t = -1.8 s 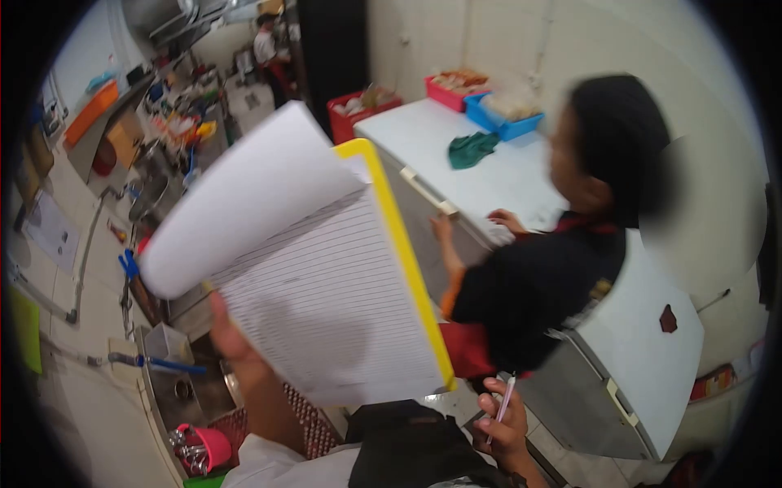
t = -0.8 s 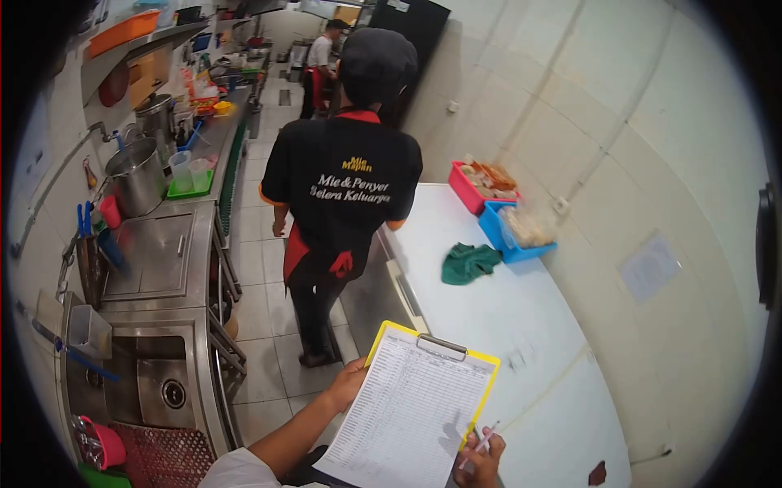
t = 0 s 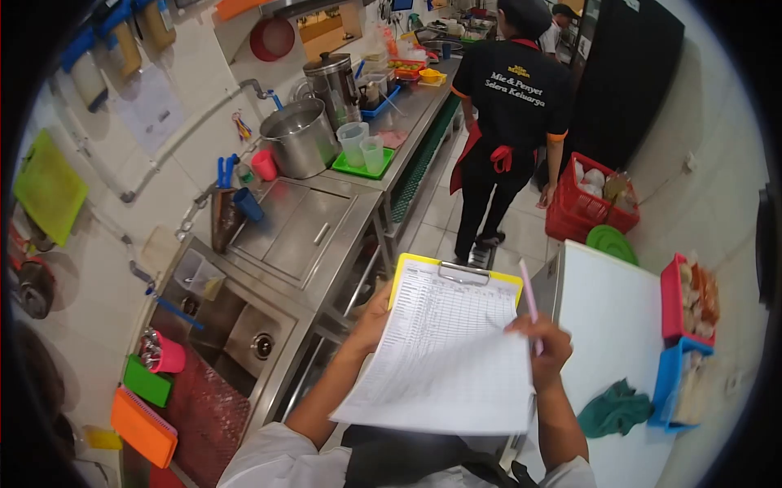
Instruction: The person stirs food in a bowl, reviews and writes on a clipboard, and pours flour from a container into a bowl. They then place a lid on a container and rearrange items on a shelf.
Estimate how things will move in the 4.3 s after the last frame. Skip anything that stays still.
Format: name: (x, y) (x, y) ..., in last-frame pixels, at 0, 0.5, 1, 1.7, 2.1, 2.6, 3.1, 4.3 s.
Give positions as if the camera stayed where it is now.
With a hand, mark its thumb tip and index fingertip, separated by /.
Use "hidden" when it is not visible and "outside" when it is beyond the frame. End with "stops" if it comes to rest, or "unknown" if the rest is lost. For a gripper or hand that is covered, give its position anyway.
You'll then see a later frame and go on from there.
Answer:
yellow clipboard with papers: (446, 342) (484, 202) (512, 106) (509, 53) (507, 46) (497, 37) (507, 30) (536, 35)
pink pen: (530, 305) (543, 139) (538, 84) (525, 52) (521, 42) (521, 37) (525, 39) (544, 39)
left hand: (414, 307)/(413, 277) (452, 183)/(460, 182) (480, 101)/(482, 102) (496, 50)/(494, 48) (498, 46)/(496, 46) (490, 35)/(489, 37) (500, 26)/(499, 28) (530, 33)/(530, 35)
right hand: (514, 333)/(524, 331) (550, 176)/(552, 177) (553, 89)/(542, 94) (522, 55)/(525, 55) (520, 46)/(522, 47) (519, 38)/(519, 37) (524, 38)/(522, 41) (542, 37)/(542, 38)

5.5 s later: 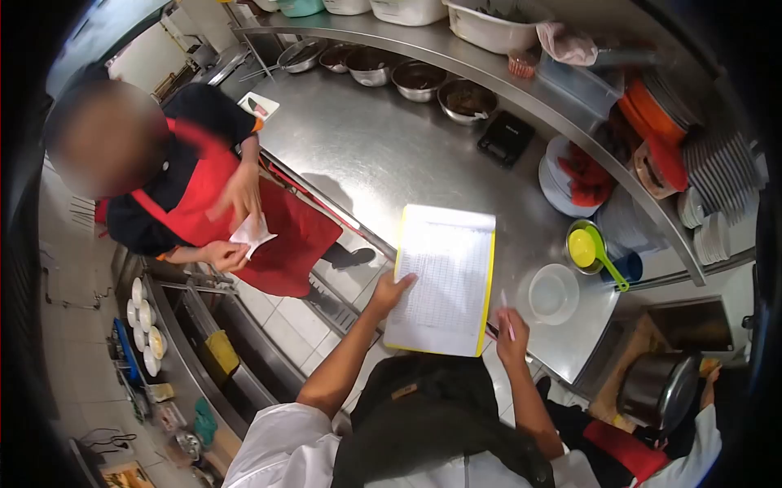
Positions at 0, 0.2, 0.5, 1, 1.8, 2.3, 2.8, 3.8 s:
yellow clipboard with papers: (442, 281) (447, 267) (447, 262) (433, 262) stops
pink pen: (507, 315) (501, 271) (485, 261) (480, 267) (479, 268) hidden hidden (401, 380)
left hand: (413, 277)/(413, 273) (416, 265)/(415, 262) (418, 253)/(415, 260) (410, 232)/(401, 214) (409, 240)/(393, 217) unknown
right hand: (500, 314)/(498, 314) (486, 279)/(492, 270) (479, 276)/(480, 267) stops

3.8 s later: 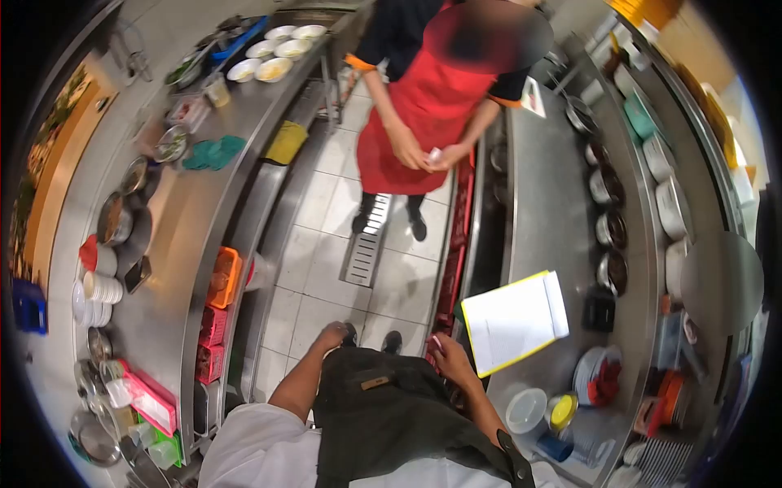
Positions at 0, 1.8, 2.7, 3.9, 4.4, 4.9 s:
yellow clipboard with papers: (513, 322) hidden (512, 323) (508, 304) (534, 312) hidden
pink pen: (437, 345) hidden (533, 359) hidden hidden hidden
right hand: (431, 348)/(432, 338) (388, 319)/(391, 316) (530, 351)/(535, 353) (543, 303)/(542, 300) (555, 344)/(560, 355) (341, 254)/(343, 248)

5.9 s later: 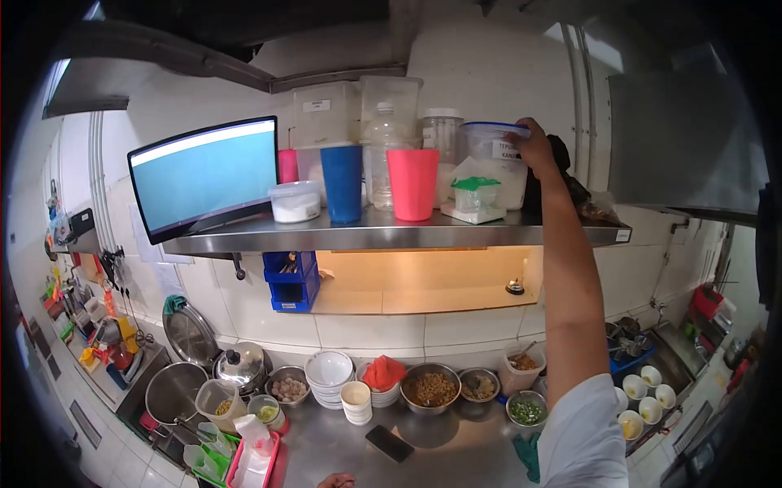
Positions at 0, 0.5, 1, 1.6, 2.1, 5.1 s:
translucent plastic flour container: (495, 165) (548, 123) (469, 458) (474, 472) stops
blue plastic lid: (495, 127) (577, 78) (472, 437) (478, 456) stops
small green-lidded container: (475, 198) (475, 198) (475, 198) (475, 198) (496, 191) hidden
left hand: (351, 485)/(353, 478) (422, 476)/(425, 468) (445, 436)/(451, 426) (456, 457)/(447, 441) (377, 398)/(383, 386) unknown
right hand: (506, 134)/(517, 125) (598, 105)/(598, 93) (493, 460)/(504, 445) (478, 251)/(478, 228) (485, 158)/(487, 144) unknown

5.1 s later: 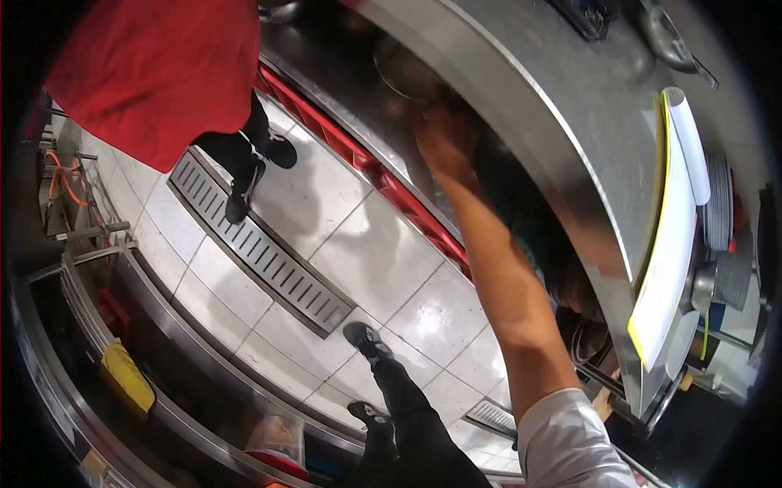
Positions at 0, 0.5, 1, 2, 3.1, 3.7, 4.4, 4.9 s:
steel flour bowl: hidden (145, 64) hidden hidden hidden hidden outside hidden

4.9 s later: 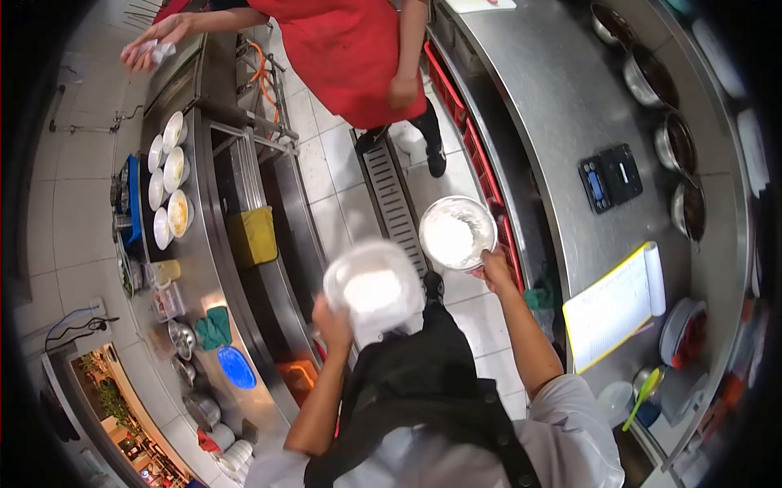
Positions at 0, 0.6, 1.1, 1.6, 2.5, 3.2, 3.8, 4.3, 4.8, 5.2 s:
translucent plastic flour container: (373, 289) (349, 235) (321, 246) (321, 248) (318, 262) (294, 257) (304, 275) (311, 398) (319, 443) (258, 466)
steel flour bowl: (457, 232) (360, 476) outside outside outside (272, 486) (379, 391) (475, 135) hidden hidden
left hand: (341, 308)/(338, 301) (319, 292)/(305, 312) (295, 317)/(288, 341) (297, 324)/(287, 344) (282, 336)/(277, 356) (256, 309)/(249, 324) (292, 317)/(282, 301) (312, 420)/(304, 413) (322, 468)/(317, 463) (260, 484)/(252, 475)
right hand: (482, 252)/(479, 240) (449, 302)/(449, 261) (435, 317)/(426, 272) (435, 325)/(425, 282) (424, 326)/(411, 285) (442, 320)/(436, 286) (491, 288)/(492, 258) (497, 163)/(499, 156) (413, 262)/(408, 255) (231, 375)/(214, 357)

